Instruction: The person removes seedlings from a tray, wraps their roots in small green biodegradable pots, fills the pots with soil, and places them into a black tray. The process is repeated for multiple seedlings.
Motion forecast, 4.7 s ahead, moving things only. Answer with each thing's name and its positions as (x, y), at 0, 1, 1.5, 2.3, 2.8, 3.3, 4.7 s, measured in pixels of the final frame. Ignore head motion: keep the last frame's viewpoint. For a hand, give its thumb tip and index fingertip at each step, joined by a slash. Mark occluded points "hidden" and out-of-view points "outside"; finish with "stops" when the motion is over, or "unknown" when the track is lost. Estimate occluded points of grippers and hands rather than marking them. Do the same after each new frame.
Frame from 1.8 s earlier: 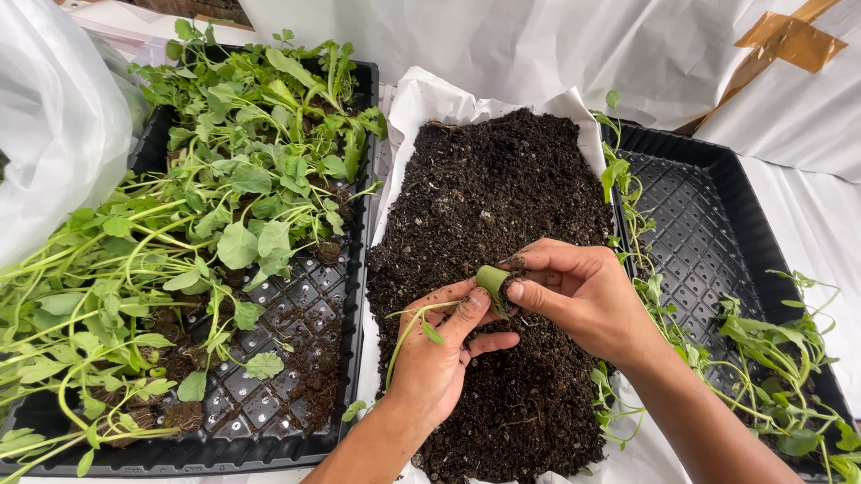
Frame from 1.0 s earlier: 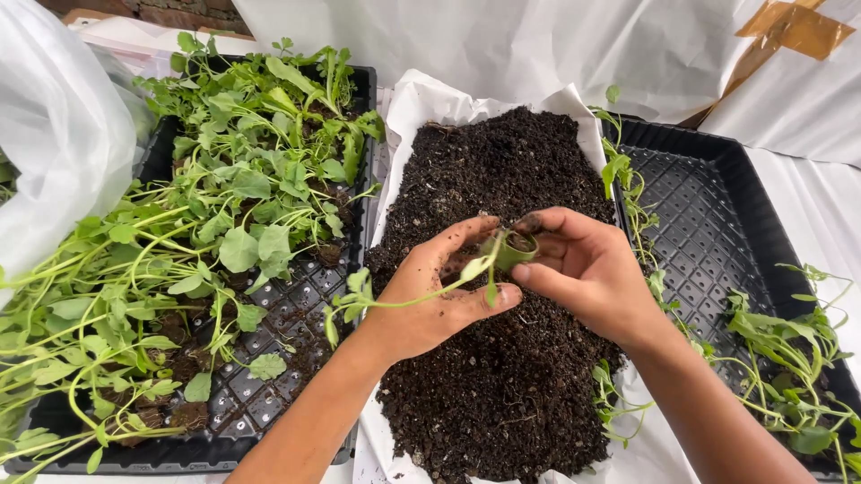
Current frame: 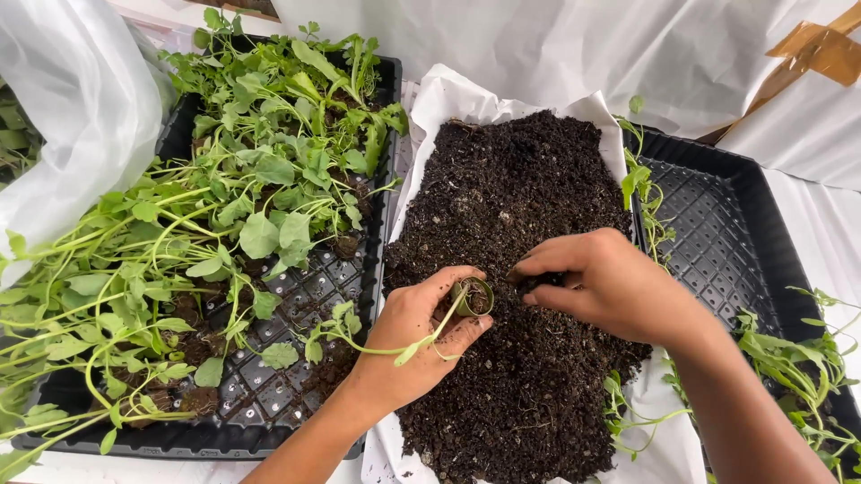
long-stemmed seedling in green leaf pot: (470, 298) (461, 303) (464, 306) (482, 338) (483, 339) (482, 333) (510, 310)
left hand: (489, 321)/(487, 283) (491, 319)/(480, 311) (492, 324)/(489, 310) (499, 355)/(507, 310) (498, 361)/(511, 321) (498, 356)/(502, 320) (449, 356)/(458, 305)
right hand: (524, 301)/(510, 275) (497, 302)/(474, 289) (498, 311)/(488, 301) (494, 351)/(496, 320) (492, 335)/(495, 322) (486, 353)/(490, 321) (533, 349)/(528, 293)

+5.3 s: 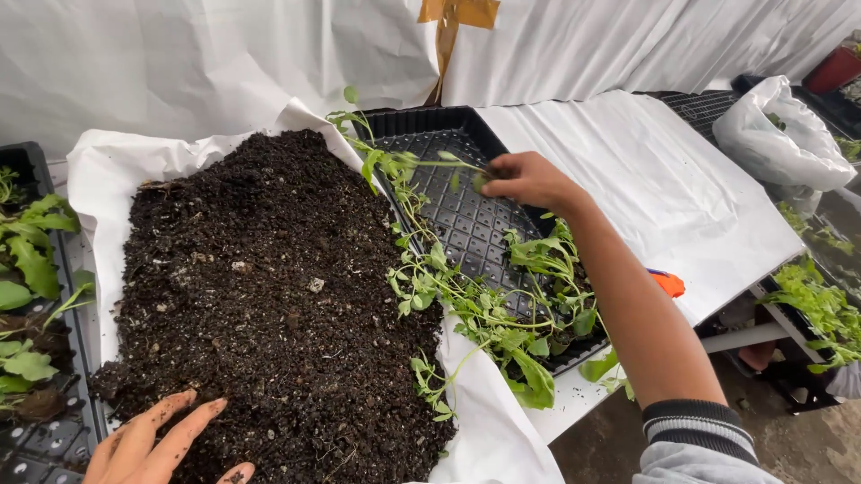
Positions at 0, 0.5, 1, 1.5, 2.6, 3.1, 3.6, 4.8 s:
long-stemmed seedling in green leaf pot: (479, 175) (524, 221) (503, 216) stops
left hand: (250, 458)/(227, 393) (245, 469)/(225, 399) (255, 464)/(235, 402) (290, 413)/(280, 366) outside outside unknown
right hand: (482, 191)/(480, 185) (537, 240)/(557, 230) (542, 216)/(544, 205) (318, 330)/(304, 310) unknown

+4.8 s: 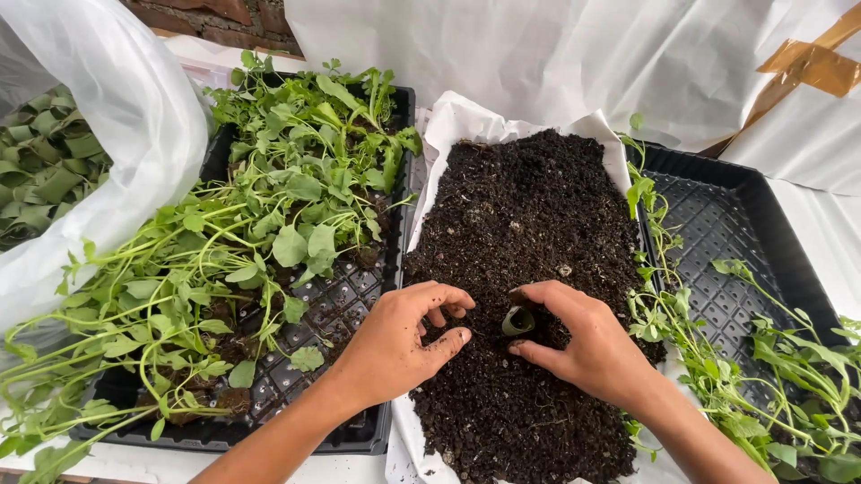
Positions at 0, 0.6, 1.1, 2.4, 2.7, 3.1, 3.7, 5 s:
small green rolled-leaf pot: (518, 321) (491, 336) (456, 386) (431, 369) (454, 363) (448, 356) (444, 356) (456, 351)
curved-stem seedling with root plug: hidden hidden hidden (549, 280) (547, 366) (530, 374) (526, 363) (512, 326)
left hand: (466, 334)/(474, 310) (509, 355)/(510, 296) (465, 401)/(465, 374) (475, 368)/(446, 373) (485, 374)/(464, 357) (472, 351)/(450, 349) (456, 331)/(432, 354) (491, 354)/(462, 345)
right hand: (515, 349)/(513, 298) (517, 329)/(489, 300) (457, 321)/(442, 271) (493, 343)/(471, 297) (478, 394)/(475, 346) (473, 393)/(479, 344) (475, 392)/(477, 341) (474, 365)/(472, 330)

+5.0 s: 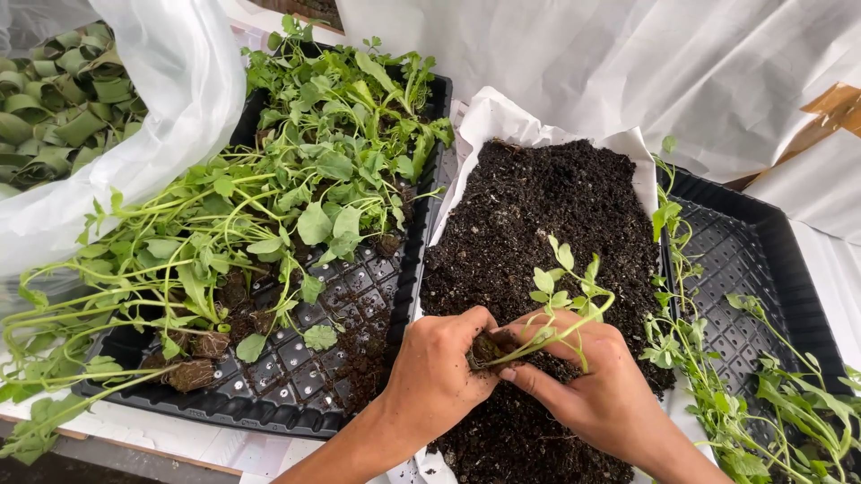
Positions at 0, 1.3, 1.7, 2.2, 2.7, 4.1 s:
small green rolled-leaf pot: (480, 354) (478, 354) (513, 278) (518, 257) (559, 266) (546, 206)
curved-stem seedling with root plug: (545, 336) (542, 328) (527, 208) (522, 224) (496, 238) (483, 189)
left hand: (515, 361)/(487, 349) (501, 368)/(499, 367) (539, 255)/(535, 276) (506, 237)/(531, 243) (546, 272)/(554, 253) (539, 210)/(537, 202)
right hand: (501, 371)/(501, 335) (512, 365)/(492, 361) (596, 321)/(589, 308) (569, 342)/(574, 307) (617, 315)/(598, 293) (570, 218)/(568, 200)

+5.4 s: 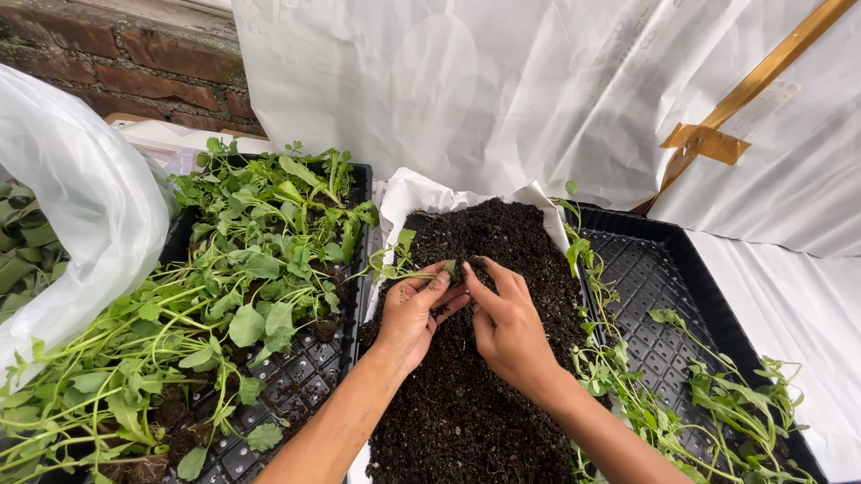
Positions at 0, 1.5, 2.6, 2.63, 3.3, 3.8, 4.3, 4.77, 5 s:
small green rolled-leaf pot: (455, 270) (477, 289) (427, 295) (427, 296) (437, 300) (427, 296) (429, 307) stops
curved-stem seedling with root plug: (397, 266) (418, 261) (461, 250) (462, 248) (460, 247) (447, 245) (461, 272) (459, 260) (466, 261)
left hand: (449, 272)/(453, 263) (479, 303)/(469, 258) (463, 305)/(444, 307) (464, 304)/(444, 307) (453, 309)/(451, 306) (446, 301)/(446, 312) (447, 295)/(442, 318) (462, 300)/(444, 317) (452, 303)/(440, 324)
right hand: (485, 304)/(461, 267) (485, 307)/(487, 263) (494, 347)/(478, 339) (492, 339)/(477, 331) (456, 298)/(437, 284) (461, 318)/(426, 287) (474, 320)/(438, 303) stops

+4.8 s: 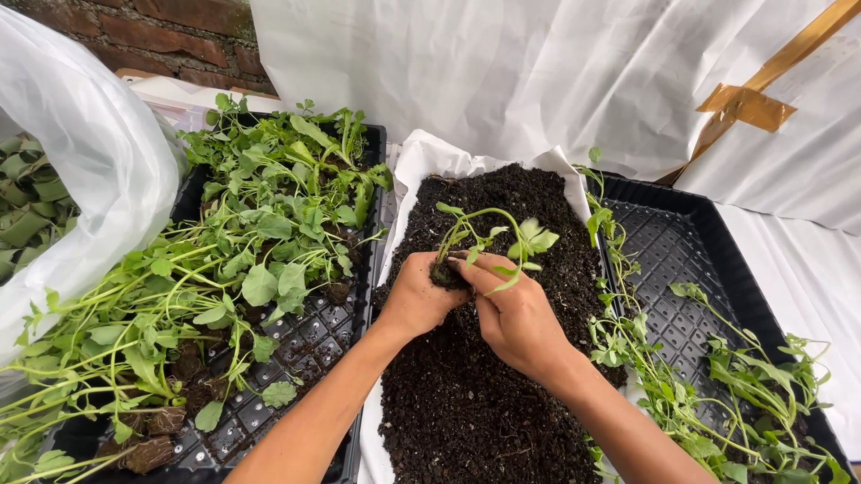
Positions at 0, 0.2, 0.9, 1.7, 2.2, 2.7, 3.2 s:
small green rolled-leaf pot: (445, 274) (450, 277) (452, 275) (516, 306) (770, 389) (730, 416) hidden
curved-stem seedling with root plug: (478, 226) (485, 227) (495, 234) (569, 267) (824, 354) (764, 376) (767, 377)
left hand: (478, 268)/(460, 284) (468, 271)/(455, 291) (464, 285)/(471, 268) (463, 326)/(453, 308) (453, 319)/(466, 266) (458, 323)/(462, 264) (464, 330)/(471, 270)
right hand: (486, 286)/(457, 267) (489, 287)/(452, 271) (473, 297)/(466, 255) (530, 314)/(517, 286) (775, 396)/(762, 381) (721, 429)/(718, 405) (764, 431)/(732, 405)

